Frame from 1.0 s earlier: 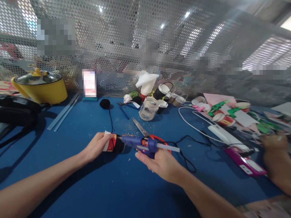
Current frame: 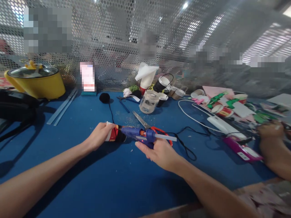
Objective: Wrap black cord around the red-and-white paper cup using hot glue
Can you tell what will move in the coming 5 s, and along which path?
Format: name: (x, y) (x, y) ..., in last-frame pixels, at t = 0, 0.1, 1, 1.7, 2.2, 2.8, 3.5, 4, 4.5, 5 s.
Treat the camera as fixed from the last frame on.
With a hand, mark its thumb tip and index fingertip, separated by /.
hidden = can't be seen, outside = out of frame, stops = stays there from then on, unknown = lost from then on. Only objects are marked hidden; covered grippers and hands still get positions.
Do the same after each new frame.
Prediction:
blue hot glue gun: (142, 135) (142, 136) (141, 143) (142, 138) (144, 135) (145, 135) (141, 145) (140, 146) (144, 137) (143, 132)
left hand: (116, 125)/(117, 132) (116, 125)/(117, 132) (115, 125)/(117, 132) (116, 127)/(113, 135) (117, 128)/(112, 138) (116, 129)/(111, 138) (116, 127)/(114, 135) (116, 127)/(113, 136) (116, 129)/(112, 139) (116, 132)/(110, 141)
right hand: (138, 143)/(138, 148) (138, 143)/(139, 149) (137, 148)/(137, 146) (138, 144)/(138, 143) (139, 142)/(140, 147) (141, 142)/(146, 153) (139, 150)/(140, 150) (139, 151)/(139, 150) (141, 145)/(143, 152) (140, 140)/(142, 145)

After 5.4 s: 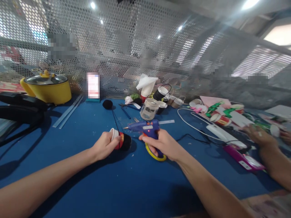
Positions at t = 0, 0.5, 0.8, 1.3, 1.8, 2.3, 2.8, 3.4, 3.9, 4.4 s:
red-and-white paper cup: (121, 141) (120, 140) (120, 140) (122, 141) (122, 141) (123, 146) (126, 145) (126, 145) (127, 146) (120, 137)
blue hot glue gun: (147, 128) (158, 95) (156, 101) (159, 101) stops
black cord: (115, 120) (115, 120) (115, 120) (116, 121) (130, 127) (131, 129) (131, 129) (128, 131) (122, 128) (118, 120)
left hand: (120, 136)/(113, 144) (119, 136)/(112, 144) (119, 136)/(113, 144) (121, 138)/(115, 145) (122, 132)/(119, 140) (124, 134)/(123, 142) (125, 137)/(119, 147) (123, 140)/(115, 152) (123, 139)/(116, 150) (118, 127)/(119, 134)
right hand: (144, 137)/(143, 140) (155, 97)/(155, 102) (157, 96)/(158, 106) (114, 123)/(120, 132) (130, 114)/(132, 119) (132, 114)/(135, 119) (129, 118)/(132, 123) (124, 126)/(128, 131) (124, 129)/(128, 134) (130, 131)/(131, 132)

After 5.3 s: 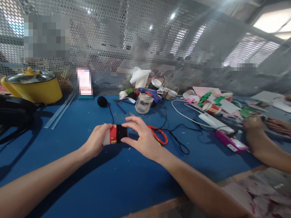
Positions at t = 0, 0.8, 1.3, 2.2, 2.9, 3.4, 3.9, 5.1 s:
blue hot glue gun: (151, 94) (151, 94) (151, 94) (151, 94) (150, 91) (146, 108) (138, 131) (135, 139)
left hand: (113, 124)/(116, 130) (113, 126)/(114, 130) (114, 126)/(117, 133) (117, 127)/(116, 134) (115, 131)/(109, 138) (112, 127)/(108, 135) (111, 126)/(111, 133) (111, 126)/(111, 132)
right hand: (124, 139)/(123, 127) (126, 138)/(126, 133) (137, 121)/(136, 124) (138, 120)/(137, 115) (149, 94)/(152, 98) (147, 120)/(144, 121) (134, 137)/(135, 137) (133, 144)/(137, 145)

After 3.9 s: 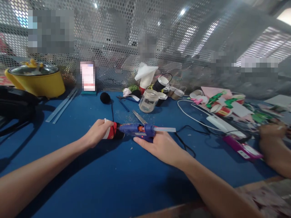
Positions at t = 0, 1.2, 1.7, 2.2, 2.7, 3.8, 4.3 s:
blue hot glue gun: (141, 130) (137, 139) (139, 136) (141, 131) (143, 128) (140, 123) (142, 129)
left hand: (113, 123)/(113, 131) (113, 123)/(113, 129) (113, 123)/(113, 130) (115, 124)/(111, 133) (115, 127)/(107, 134) (114, 129)/(107, 135) (114, 127)/(107, 134)
right hand: (137, 137)/(137, 136) (135, 144)/(140, 145) (136, 142)/(139, 143) (138, 138)/(138, 138) (139, 134)/(137, 131) (137, 131)/(135, 129) (138, 136)/(136, 133)

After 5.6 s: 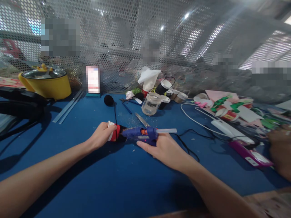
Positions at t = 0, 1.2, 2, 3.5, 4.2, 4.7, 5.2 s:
red-and-white paper cup: (116, 133) (119, 134) (119, 133) (121, 140) (127, 144) (127, 143) (124, 137)
blue hot glue gun: (144, 134) (145, 123) hidden (161, 95) stops
black cord: (115, 115) (115, 115) (115, 115) (132, 124) (132, 128) (129, 127) (117, 115)
left hand: (117, 127)/(114, 133) (117, 130)/(110, 136) (117, 128)/(110, 135) (120, 130)/(120, 135) (125, 136)/(119, 145) (124, 137)/(119, 146) unknown
right hand: (140, 140)/(139, 141) (142, 131)/(147, 137) unknown

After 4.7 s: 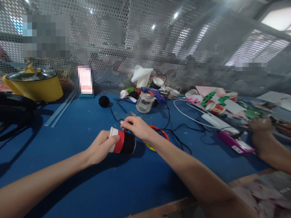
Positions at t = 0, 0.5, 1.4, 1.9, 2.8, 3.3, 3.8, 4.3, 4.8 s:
red-and-white paper cup: (122, 142) (119, 136) (113, 128) (117, 129) (118, 137) (117, 135) stops
blue hot glue gun: (154, 93) (154, 93) (154, 93) (154, 93) (154, 93) (154, 93) (152, 89) (151, 106) (142, 130)
black cord: (123, 126) (111, 115) stops
right hand: (121, 122)/(123, 128) (126, 114)/(125, 122) (118, 130)/(121, 122) (126, 114)/(124, 119) (125, 127)/(114, 127) (163, 87)/(163, 86) (152, 92)/(153, 95) (148, 116)/(145, 115) (139, 138)/(145, 144)

